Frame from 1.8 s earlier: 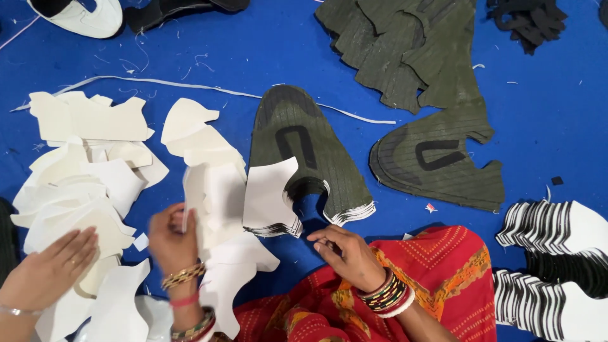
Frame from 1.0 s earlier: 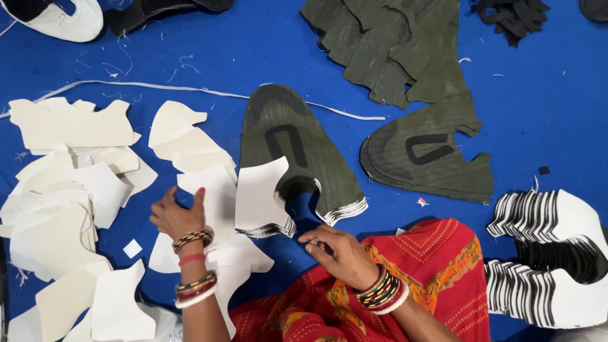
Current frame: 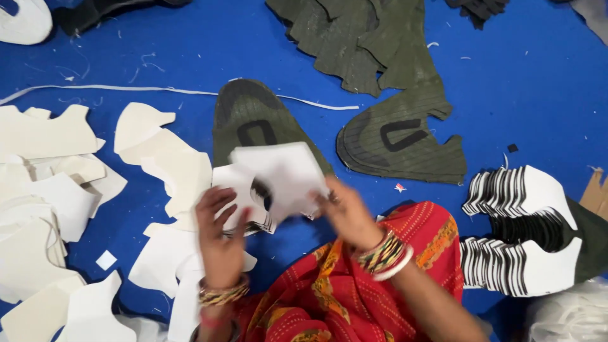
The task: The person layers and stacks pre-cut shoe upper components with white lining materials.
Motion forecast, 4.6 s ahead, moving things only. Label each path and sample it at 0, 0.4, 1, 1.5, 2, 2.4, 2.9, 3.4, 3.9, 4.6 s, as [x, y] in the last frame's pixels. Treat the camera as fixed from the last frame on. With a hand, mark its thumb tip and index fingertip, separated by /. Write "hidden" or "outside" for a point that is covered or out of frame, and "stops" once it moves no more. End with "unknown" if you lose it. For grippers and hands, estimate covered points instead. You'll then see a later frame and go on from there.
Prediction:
white lining piece: [285, 176] [313, 171] [310, 172] [310, 171] [312, 170] [313, 169] [306, 162] [326, 168] stops
olive green shoe upper: [397, 139] [397, 139] [397, 139] [397, 139] [397, 139] [397, 139] [397, 139] [397, 139] [397, 139] [416, 138]
left hand: [251, 215]/[229, 194] [309, 215]/[294, 191] [309, 213]/[302, 205] [307, 215]/[303, 209] [307, 213]/[304, 208] [306, 212]/[303, 208] [274, 192]/[259, 164] [272, 191]/[261, 162] [277, 190]/[264, 163] [364, 200]/[361, 181]
right hand: [312, 199]/[308, 191] [339, 180]/[339, 172] [336, 184]/[337, 175] [334, 185]/[338, 172] [335, 185]/[339, 173] [324, 181]/[330, 162] [300, 204]/[297, 165] [269, 186]/[270, 152] [366, 168]/[367, 155] [372, 176]/[372, 167]

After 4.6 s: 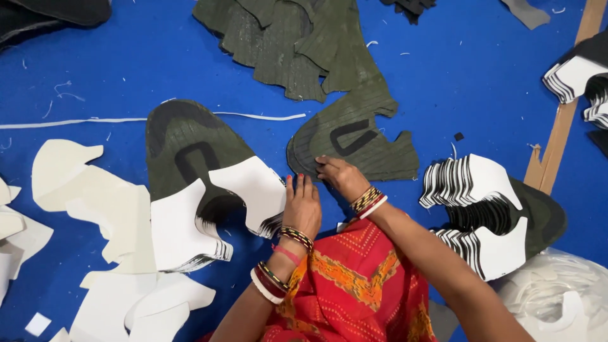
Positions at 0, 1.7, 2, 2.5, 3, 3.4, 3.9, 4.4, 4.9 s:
olive green shoe upper: [351, 141] outside [384, 130] [271, 247] [201, 220] [155, 169] [176, 182] [177, 184] [166, 184]
white lining piece: [122, 211] [122, 211] [122, 211] [122, 211] [122, 211] [122, 211] [122, 211] [122, 211] [76, 224]
left hand: [317, 205]/[311, 186] [337, 204]/[333, 166] [369, 243]/[341, 166] [271, 273]/[275, 237] [136, 244]/[168, 209] [140, 208]/[110, 175] [161, 210]/[129, 177] [156, 214]/[144, 202] [132, 237]/[98, 223]
right hand: [321, 179]/[320, 170] outside [447, 166]/[445, 155] [286, 232]/[274, 164] [289, 201]/[264, 196] [246, 159]/[240, 122] [241, 168]/[231, 141] [247, 171]/[250, 158] [294, 182]/[285, 177]

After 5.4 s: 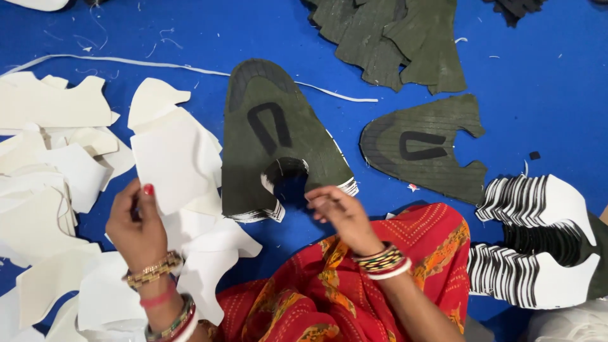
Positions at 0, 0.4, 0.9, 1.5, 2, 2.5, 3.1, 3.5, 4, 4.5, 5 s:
white lining piece: [171, 161] [239, 178] [247, 177] [249, 178] [249, 169] [251, 181] stops
white lining piece: [207, 161] [207, 161] [207, 161] [207, 161] [207, 161] [207, 161] [160, 159] [329, 149] [325, 161] stops
left hand: [153, 189]/[149, 183] [224, 195]/[221, 186] [229, 191]/[224, 184] [231, 193]/[225, 187] [292, 158]/[279, 127] [237, 211]/[228, 189] [164, 200]/[159, 194] [305, 196]/[296, 176] [318, 206]/[300, 180] [317, 205]/[310, 199] [315, 205]/[310, 201]
right hand: [321, 199]/[312, 194] [280, 203]/[278, 196] [281, 201]/[282, 193] [279, 201]/[282, 195] [288, 212]/[281, 198] [283, 228]/[275, 196] [289, 225]/[287, 209] [348, 174]/[343, 166] [345, 174]/[345, 164] stops

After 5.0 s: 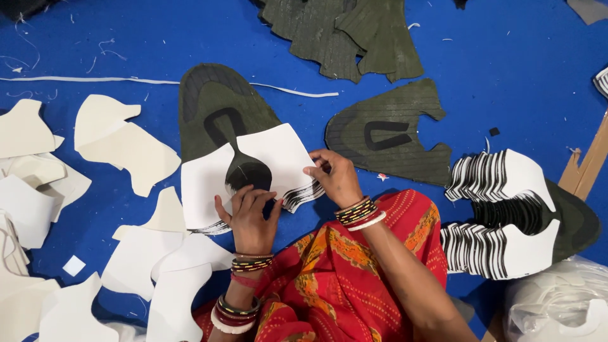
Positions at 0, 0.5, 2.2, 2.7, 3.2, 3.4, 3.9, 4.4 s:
white lining piece: [278, 157] [284, 159] [292, 166] [292, 166] [292, 166] [292, 166] hidden hidden
olive green shoe upper: [388, 135] [388, 135] [494, 103] [509, 89] [538, 64] [471, 77] [310, 177] [232, 115]
left hand: [280, 202]/[274, 199] [272, 178]/[266, 157] [367, 197]/[355, 165] [366, 192]/[357, 170] [335, 163]/[326, 139] [367, 203]/[331, 131] [265, 212]/[267, 184] [200, 182]/[166, 131]
right hand: [305, 170]/[309, 157] [293, 171]/[296, 142] [585, 98]/outside unknown

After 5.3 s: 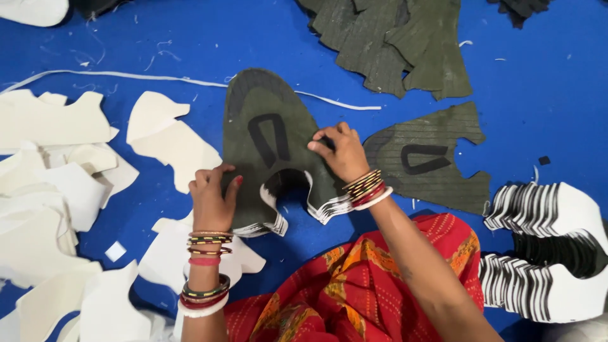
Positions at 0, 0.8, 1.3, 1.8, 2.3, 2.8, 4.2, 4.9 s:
white lining piece: [182, 150] [182, 150] [182, 150] [182, 158] [246, 190] [248, 197] [249, 188] [248, 197]
white lining piece: hidden hidden hidden hidden [192, 157] [192, 157] [192, 157] [235, 188]
left hand: [239, 182]/[232, 168] [171, 183]/[169, 186] [214, 153]/[167, 162] [205, 157]/[174, 164] [212, 218]/[212, 203] [228, 212]/[224, 204] [280, 203]/[279, 173] [232, 215]/[224, 206]
right hand: [313, 146]/[318, 135] [363, 172]/[352, 168] [339, 195]/[328, 191] [338, 201]/[328, 196] [292, 213]/[284, 202] [284, 215]/[284, 208] [285, 227]/[280, 213] [289, 219]/[302, 181]

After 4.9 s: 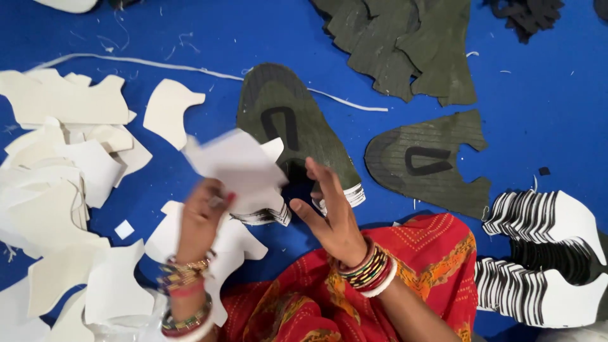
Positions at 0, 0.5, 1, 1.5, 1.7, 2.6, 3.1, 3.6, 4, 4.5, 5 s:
white lining piece: [237, 171] [295, 196] [332, 163] [332, 174] [329, 175] [326, 168] [326, 166] [317, 164] [319, 171] [324, 160] [321, 166]
left hand: [232, 199]/[225, 189] [268, 182]/[269, 172] [292, 180]/[283, 162] [319, 210]/[307, 187] [321, 210]/[312, 193] [318, 207]/[312, 199] [318, 207]/[312, 198] [335, 216]/[326, 188] [332, 220]/[328, 190] [306, 169]/[285, 137] [302, 165]/[282, 138]
right hand: [290, 199]/[304, 163] [313, 211]/[314, 201] [355, 170]/[350, 162] [352, 175]/[349, 170] [351, 176]/[349, 169] [349, 173]/[351, 160] [349, 175]/[351, 161] [305, 158]/[315, 124] [298, 153]/[296, 141] [289, 179]/[293, 139] [366, 180]/[380, 167]

